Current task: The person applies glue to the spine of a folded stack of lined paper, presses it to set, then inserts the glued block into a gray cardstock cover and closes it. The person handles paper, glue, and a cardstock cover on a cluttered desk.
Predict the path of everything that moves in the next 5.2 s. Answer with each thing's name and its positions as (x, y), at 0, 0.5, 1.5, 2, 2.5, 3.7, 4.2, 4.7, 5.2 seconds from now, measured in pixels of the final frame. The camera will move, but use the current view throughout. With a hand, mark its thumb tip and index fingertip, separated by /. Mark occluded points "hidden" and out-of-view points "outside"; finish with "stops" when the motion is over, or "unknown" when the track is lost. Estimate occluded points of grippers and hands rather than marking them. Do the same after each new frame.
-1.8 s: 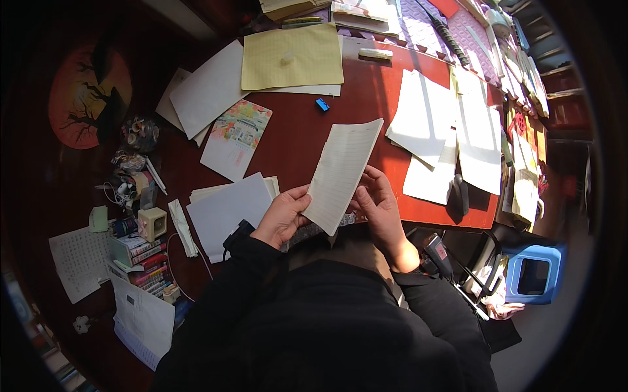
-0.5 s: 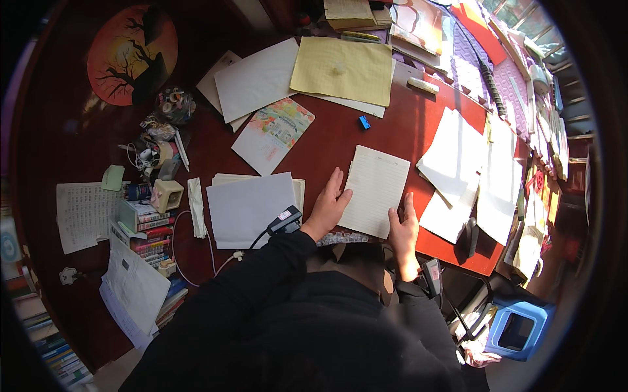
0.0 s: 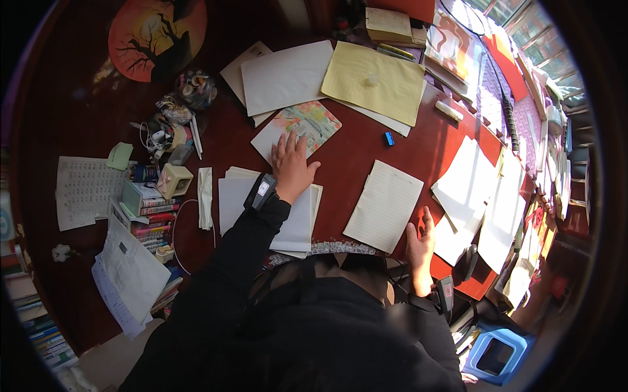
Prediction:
notebook with colorful illustrated cover: (297, 131) (288, 114) (328, 205) (338, 148) (312, 146) (317, 149) stops
gray cardstock cover with lined pages: (464, 181) (464, 181) (464, 181) (464, 181) (464, 177) (473, 209) (436, 207) (410, 215) (399, 222)
left hand: (314, 163)/(306, 137) (280, 135)/(283, 122) (300, 201)/(305, 188) (306, 164)/(322, 145) (290, 171)/(301, 147) (404, 200)/(397, 178) (373, 196)/(372, 184) (381, 232)/(373, 194) (408, 253)/(393, 230)
right hand: (410, 226)/(425, 207) (402, 219)/(410, 201) (401, 225)/(412, 207) (443, 212)/(451, 192) (430, 198)/(436, 166) (524, 212)/(527, 193) (516, 215)/(486, 191) (431, 215)/(434, 195) (434, 220)/(410, 209)

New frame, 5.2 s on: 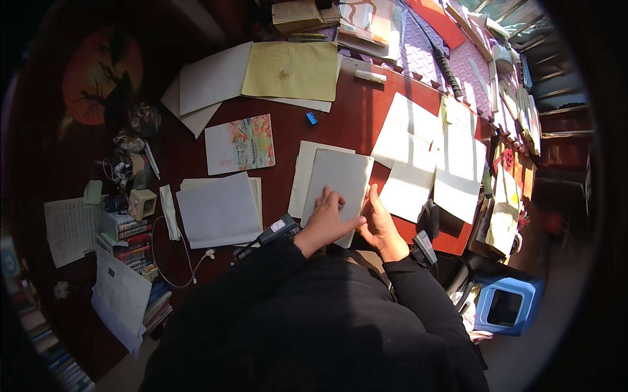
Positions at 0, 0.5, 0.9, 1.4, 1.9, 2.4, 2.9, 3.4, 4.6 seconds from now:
gray cardstock cover with lined pages: (338, 194) (337, 193) (338, 194) (341, 195) (318, 189) (327, 197) (323, 189) (363, 155) (370, 204)
left hand: (359, 222)/(340, 203) (356, 220)/(336, 201) (353, 221)/(334, 198) (341, 216)/(330, 199) (255, 200)/(256, 194) (259, 234)/(250, 226) (250, 192)/(249, 183) (294, 170)/(292, 156) (354, 206)/(359, 200)
right hand: (374, 184)/(351, 179) (378, 181)/(349, 176) (369, 185)/(349, 178) (359, 192)/(350, 182) (375, 200)/(370, 184) (390, 209)/(383, 190) (396, 192)/(382, 178) (414, 195)/(412, 178) (375, 209)/(372, 203)

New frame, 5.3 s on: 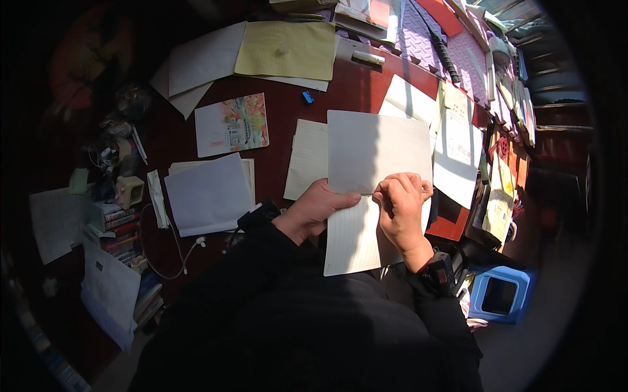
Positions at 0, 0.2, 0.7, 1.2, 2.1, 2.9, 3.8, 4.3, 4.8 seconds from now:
gray cardstock cover with lined pages: (375, 193) (371, 189) (380, 200) (374, 175) (419, 168) (425, 161) (428, 156) (421, 157) (451, 134)
left hand: (358, 196)/(362, 189) (351, 192)/(352, 185) (362, 200)/(362, 194) (342, 178)/(345, 167) (440, 196)/(442, 192) (449, 201)/(455, 195) (450, 198)/(460, 192) (447, 198)/(457, 191) (419, 202)/(427, 195)
right hand: (379, 194)/(382, 192) (399, 187)/(402, 187) (391, 202)/(393, 200) (422, 194)/(440, 170) (452, 200)/(450, 191) (465, 194)/(461, 192) (459, 191)/(450, 187) (463, 183)/(453, 175) (485, 162)/(473, 159)

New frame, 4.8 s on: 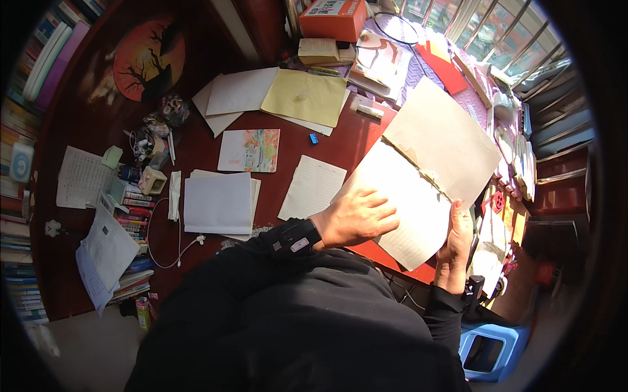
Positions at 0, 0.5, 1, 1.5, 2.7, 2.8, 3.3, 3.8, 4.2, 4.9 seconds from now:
gray cardstock cover with lined pages: (424, 174) (430, 174) (397, 172) (392, 182) (389, 186) (389, 187) (393, 183) (387, 183) (380, 183) (380, 183)
left hand: (382, 226)/(389, 219) (260, 197)/(262, 196) (358, 183)/(363, 173) (383, 179)/(384, 179) (375, 183)/(384, 181) (372, 185)/(382, 184) (372, 186)/(376, 180) (365, 173)/(365, 175) (363, 181)/(363, 182) (365, 175)/(363, 177)
right hand: (455, 199)/(444, 197) (466, 203)/(456, 200) (436, 192)/(426, 190) (430, 197)/(421, 193) (427, 200)/(419, 202) (427, 202)/(418, 205) (437, 197)/(427, 192) (420, 201)/(411, 203) (410, 200)/(402, 210) (408, 201)/(402, 212)

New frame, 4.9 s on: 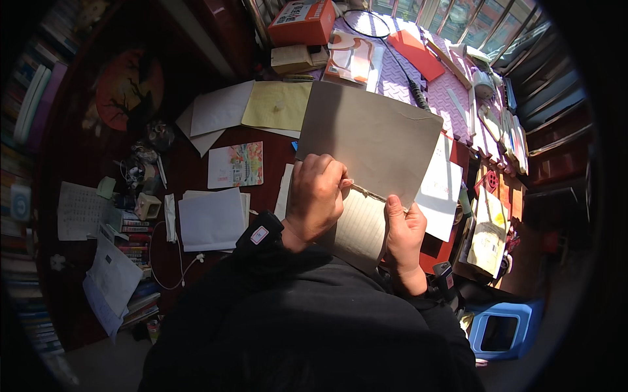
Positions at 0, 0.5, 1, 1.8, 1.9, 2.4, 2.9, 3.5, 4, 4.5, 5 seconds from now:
cream lined paper block: (284, 190) (284, 190) (284, 190) (284, 190) (284, 190) (284, 190) (284, 190) (284, 190) (284, 190) (271, 193) (258, 189)
gray cardstock cover with lined pages: (360, 182) (365, 182) (374, 168) (341, 171) (339, 175) (337, 213) (333, 187) (303, 166) (198, 189) (196, 194) (199, 190)
left hand: (344, 177)/(342, 179) (344, 174)/(341, 175) (282, 152)/(278, 155) (279, 196)/(276, 170) (294, 191)/(294, 167) (294, 191)/(282, 177) (281, 157)/(280, 160) (256, 155)/(261, 148) (179, 215)/(183, 208) (186, 218)/(189, 212) (188, 211)/(192, 205)
right hand: (391, 196)/(386, 208) (387, 199)/(382, 211) (414, 187)/(407, 197) (400, 180)/(394, 170) (388, 195)/(386, 179) (386, 203)/(406, 194) (382, 165)/(389, 130) (353, 120)/(347, 123) (318, 209)/(338, 196) (325, 198)/(332, 173) (322, 190)/(330, 176)

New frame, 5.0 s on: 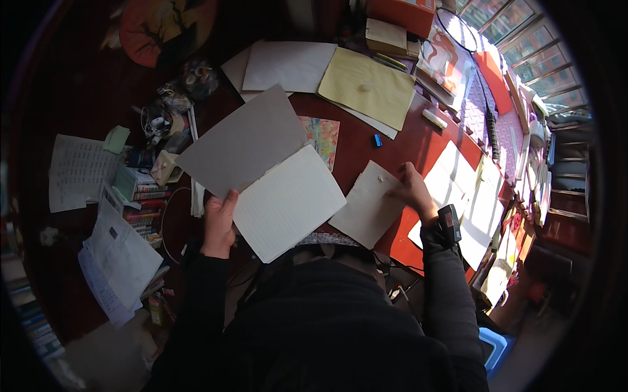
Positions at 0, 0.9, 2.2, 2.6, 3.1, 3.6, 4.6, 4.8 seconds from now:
cream lined paper block: (370, 205) (448, 242) (515, 343) hidden hidden hidden hidden hidden
gray cardstock cover with lined pages: (267, 173) (387, 185) (414, 198) stops
left hand: (234, 189)/(238, 181) (348, 180)/(338, 165) (374, 190)/(399, 190) (390, 198)/(408, 196) (396, 219)/(401, 193) (328, 205)/(333, 170) (337, 220)/(351, 192) (335, 201)/(362, 180)
right hand: (388, 193)/(397, 179) (463, 249)/(466, 239) (436, 207)/(437, 182) (430, 196)/(419, 174) (398, 233)/(418, 178) (465, 227)/(458, 215) (460, 238)/(455, 227) (463, 231)/(454, 220)

